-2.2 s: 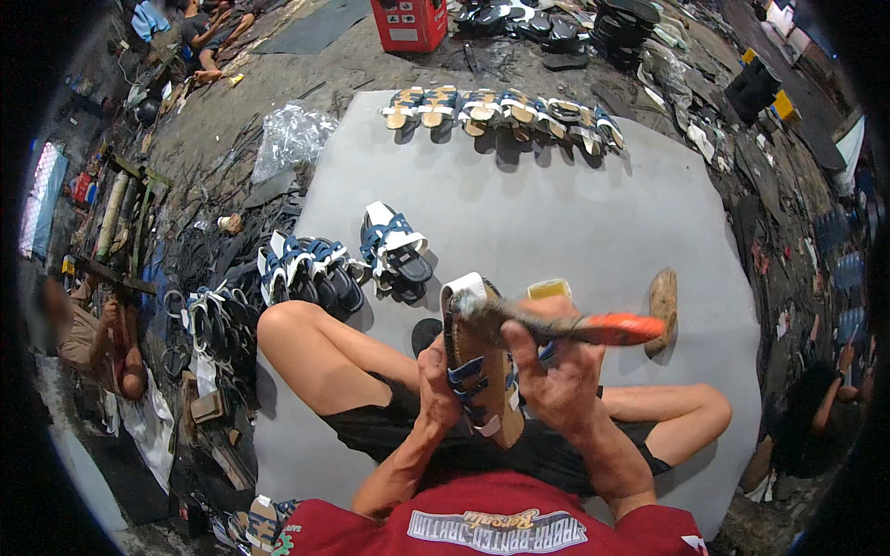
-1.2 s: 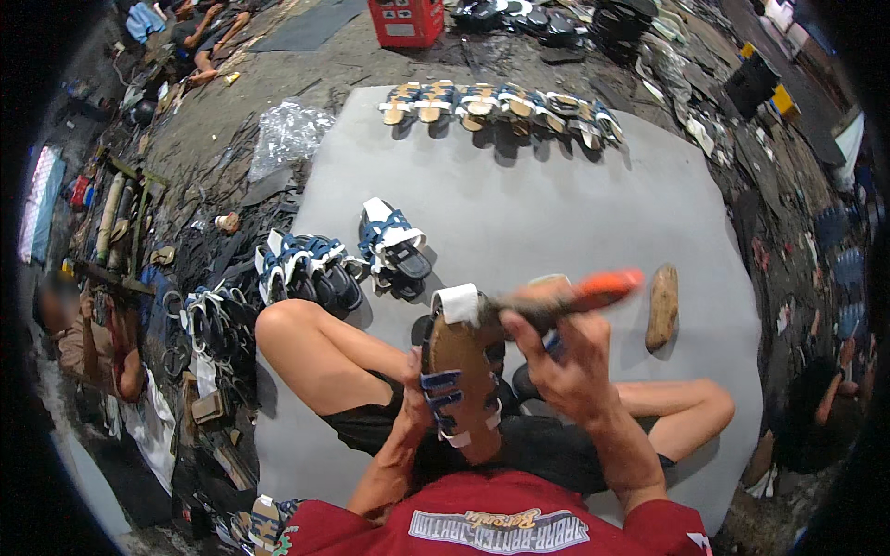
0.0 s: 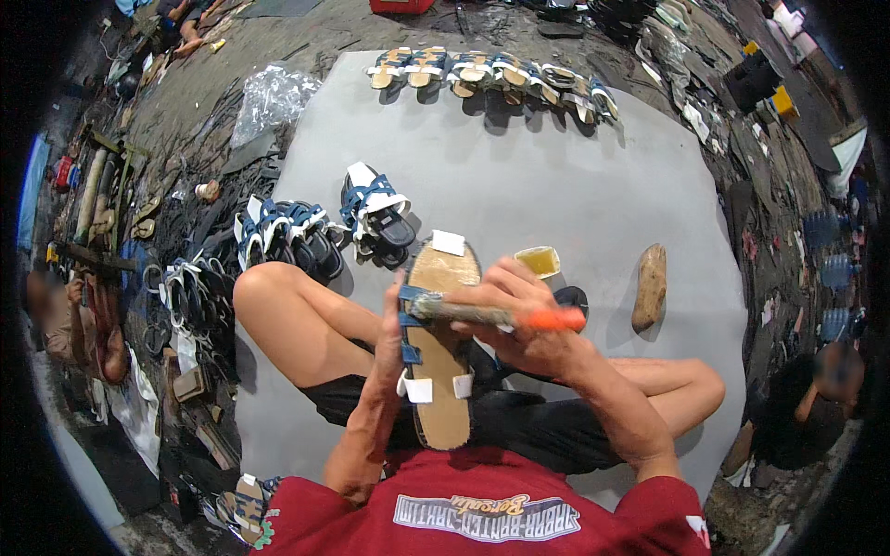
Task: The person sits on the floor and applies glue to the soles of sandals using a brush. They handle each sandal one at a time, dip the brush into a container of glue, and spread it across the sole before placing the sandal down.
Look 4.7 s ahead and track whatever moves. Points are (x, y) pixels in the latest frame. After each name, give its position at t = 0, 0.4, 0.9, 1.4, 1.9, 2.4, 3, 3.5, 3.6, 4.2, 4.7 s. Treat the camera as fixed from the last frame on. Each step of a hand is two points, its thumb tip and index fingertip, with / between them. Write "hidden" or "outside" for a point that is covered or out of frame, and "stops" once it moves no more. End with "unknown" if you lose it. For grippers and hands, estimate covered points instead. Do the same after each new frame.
glue brush with orange handle: (498, 316) (555, 248) (579, 253) (559, 262) (546, 274) (552, 287) (530, 259) (549, 281) (529, 302) (510, 307) (529, 292)
blue and white sandal: (441, 345) (436, 343) (416, 311) (471, 332) (443, 326) (423, 321) (442, 327) (401, 306) (436, 310) (412, 305) (415, 304)
left hand: (385, 276)/(435, 273) (379, 294)/(446, 295) (363, 304)/(419, 289) (437, 305)/(467, 300) (398, 308)/(444, 300) (386, 308)/(426, 298) (374, 304)/(433, 295) (361, 300)/(422, 282) (385, 296)/(433, 285) (358, 288)/(407, 277) (370, 285)/(418, 276)
right hand: (476, 317)/(466, 296) (547, 256)/(553, 250) (564, 259)/(570, 268) (515, 278)/(513, 259) (517, 288)/(511, 276) (509, 315)/(505, 294) (504, 283)/(502, 259) (516, 302)/(511, 282) (485, 319)/(479, 296) (484, 324)/(477, 298) (480, 329)/(471, 314)

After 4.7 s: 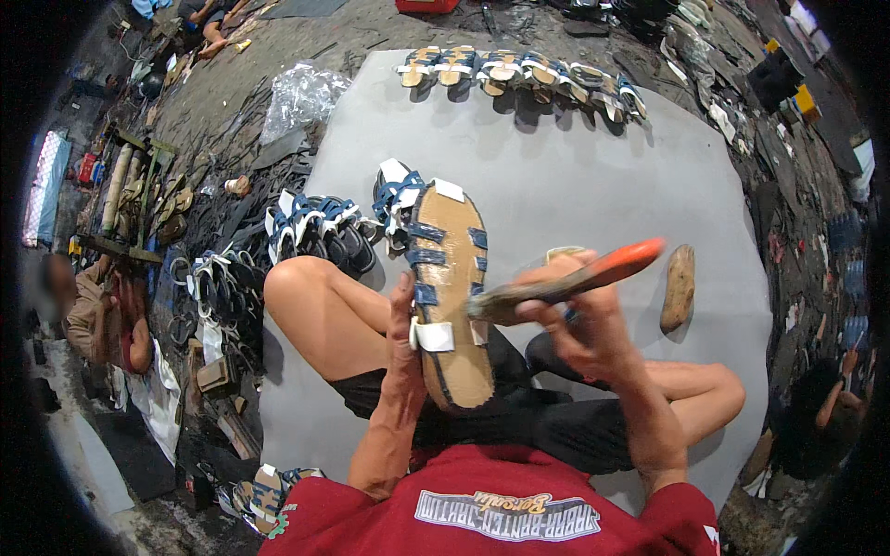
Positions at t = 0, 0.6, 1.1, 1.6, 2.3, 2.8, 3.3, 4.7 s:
glue brush with orange handle: (563, 285) (580, 295) (525, 330) (586, 256) (601, 255) (572, 292) (607, 242) (571, 310)
blue and white sandal: (449, 296) (454, 296) (461, 284) (439, 284) (454, 271) (453, 272) (468, 275) (471, 263)
left hand: (405, 277)/(452, 269) (399, 277)/(446, 258) (408, 279)/(445, 261) (380, 275)/(440, 257) (398, 273)/(447, 257) (403, 273)/(453, 259) (401, 289)/(453, 261) (422, 250)/(464, 242)
right hand: (514, 320)/(506, 305) (519, 324)/(510, 302) (479, 355)/(470, 329) (581, 262)/(587, 255) (596, 248)/(579, 260) (546, 315)/(543, 294) (558, 260)/(550, 244) (529, 341)/(523, 322)

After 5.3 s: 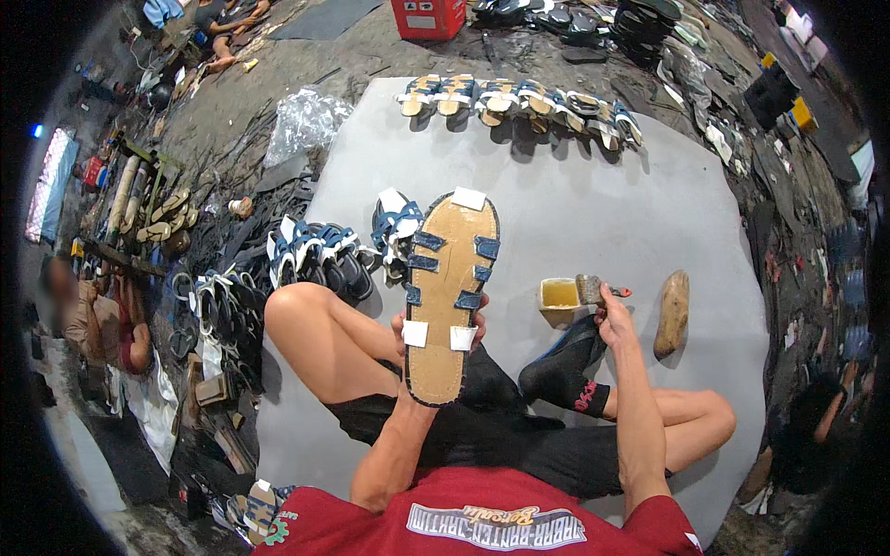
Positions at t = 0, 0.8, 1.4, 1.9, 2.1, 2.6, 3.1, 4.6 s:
blue and white sandal: (448, 296) (531, 280) (597, 197) (641, 196) (633, 189) stops
wooden shoe last: hidden (540, 342) (586, 331) (589, 322) (605, 317) (567, 327) (506, 303) (507, 299)
blue and white sandal: (395, 224) (395, 224) (395, 224) (395, 224) (395, 224) (411, 229) (400, 210) (407, 243)
bunch of blue and white sandals: (291, 252) (291, 252) (291, 252) (291, 252) (291, 252) (291, 252) (291, 252) (273, 244)
left hand: (393, 311)/(460, 280) (506, 299)/(487, 280) (576, 170)/(585, 177) (624, 179)/(620, 188) (545, 187)/(541, 187) (431, 247)/(426, 249) (429, 247)/(420, 242) (299, 274)/(300, 271)
right hand: (605, 283)/(597, 292) (549, 336)/(558, 307) (607, 363)/(607, 344) (606, 352)/(607, 337) (631, 355)/(623, 339) (573, 349)/(565, 328) (507, 319)/(523, 293) (508, 310)/(524, 293)

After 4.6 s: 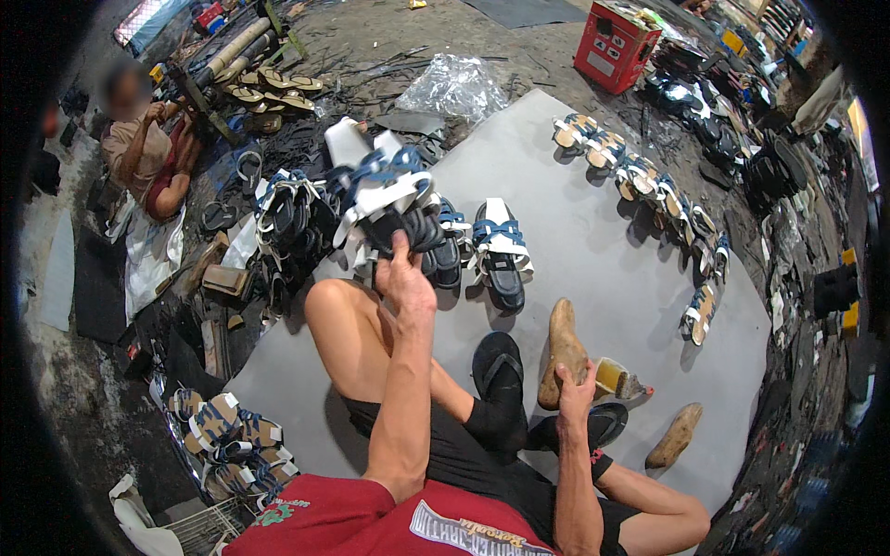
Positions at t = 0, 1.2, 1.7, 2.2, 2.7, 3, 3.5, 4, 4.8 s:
glue brush with orange handle: (631, 388) (631, 388) (631, 388) (631, 388) (631, 388) (631, 388) (631, 388) (656, 374) (626, 390)
wooden shoe last: (563, 354) (565, 349) (590, 353) (536, 372) (493, 362) (511, 365) hidden hidden hidden
bunch of blue and white sandals: (385, 188) (479, 183) stops
blue and white sandal: hidden (387, 229) (572, 262) (524, 316) (479, 321) (501, 332) (513, 406) (511, 396) (522, 393)
left hand: (399, 232)/(399, 229) (392, 260)/(393, 257) (534, 359)/(541, 332) (536, 327)/(549, 311) (491, 322)/(514, 318) (473, 331)/(490, 305) (499, 336)/(554, 361) (496, 335)/(544, 364) (504, 325)/(555, 361)
right hand: (562, 365)/(578, 356) (565, 363)/(581, 349) (581, 381)/(603, 344) (519, 390)/(560, 362) (511, 342)/(520, 316) (544, 354)/(549, 330) (645, 400)/(636, 401) (646, 372)/(640, 372) (619, 388)/(613, 405)

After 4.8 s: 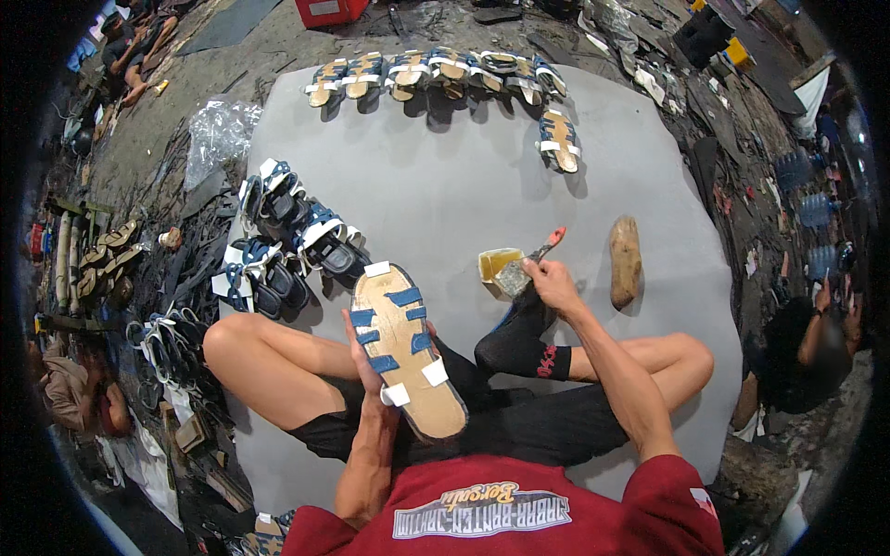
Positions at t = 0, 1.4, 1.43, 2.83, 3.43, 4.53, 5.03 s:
glue brush with orange handle: (533, 260) (532, 286) (526, 285) (512, 291) (455, 301) (515, 251) (447, 278)
blue and white sandal: (405, 353) (425, 366) (425, 366) (389, 376) (417, 368) (393, 375) (401, 381)
left hand: (341, 311)/(411, 303) (352, 348)/(405, 309) (352, 348)/(407, 311) (345, 322)/(408, 310) (359, 300)/(405, 288) (335, 319)/(390, 302) (334, 319)/(403, 315)
right hand: (523, 264)/(533, 282) (478, 295)/(487, 280) (476, 291)/(486, 276) (500, 318)/(495, 300) (430, 341)/(424, 313) (456, 293)/(452, 269) (440, 306)/(433, 287)

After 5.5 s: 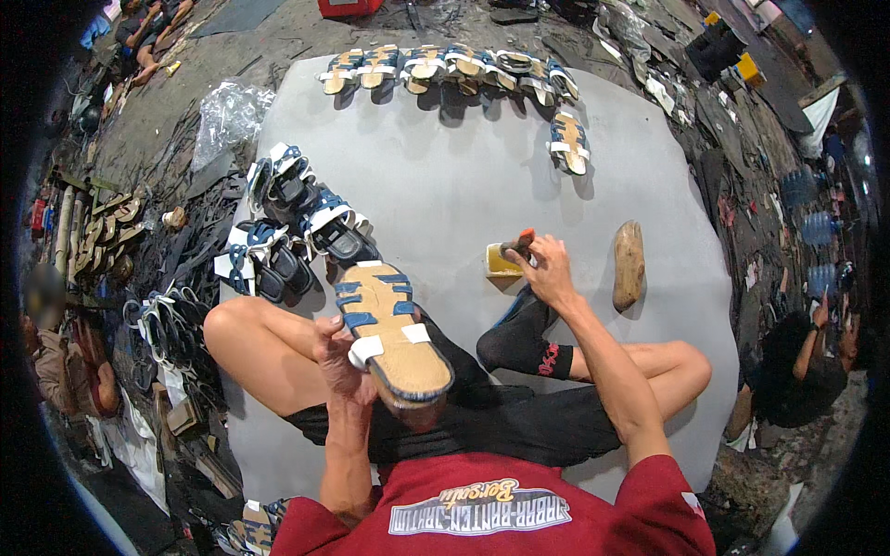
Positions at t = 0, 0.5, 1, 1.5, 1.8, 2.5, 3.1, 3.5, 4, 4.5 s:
glue brush with orange handle: (519, 246) (540, 265) (503, 299) (504, 278) (502, 289) (486, 302) (499, 297) (473, 296) (537, 275) (466, 378)
blue and white sandal: (391, 334) (393, 324) (424, 330) (402, 324) (398, 322) (388, 317) (393, 313) (366, 310) (357, 305) (381, 294)
left hand: (330, 314)/(388, 289) (333, 312)/(404, 294) (376, 319)/(417, 299) (342, 314)/(398, 295) (338, 314)/(391, 296) (327, 302)/(368, 282) (335, 306)/(379, 288) (312, 308)/(363, 285) (302, 309)/(357, 284) (325, 301)/(373, 278)
right hand: (513, 255)/(522, 250) (531, 255)/(529, 271) (456, 312)/(457, 290) (461, 300)/(458, 278) (450, 316)/(446, 288) (439, 332)/(439, 304) (428, 323)/(431, 297) (437, 323)/(434, 299) (462, 317)/(451, 293) (417, 380)/(393, 352)

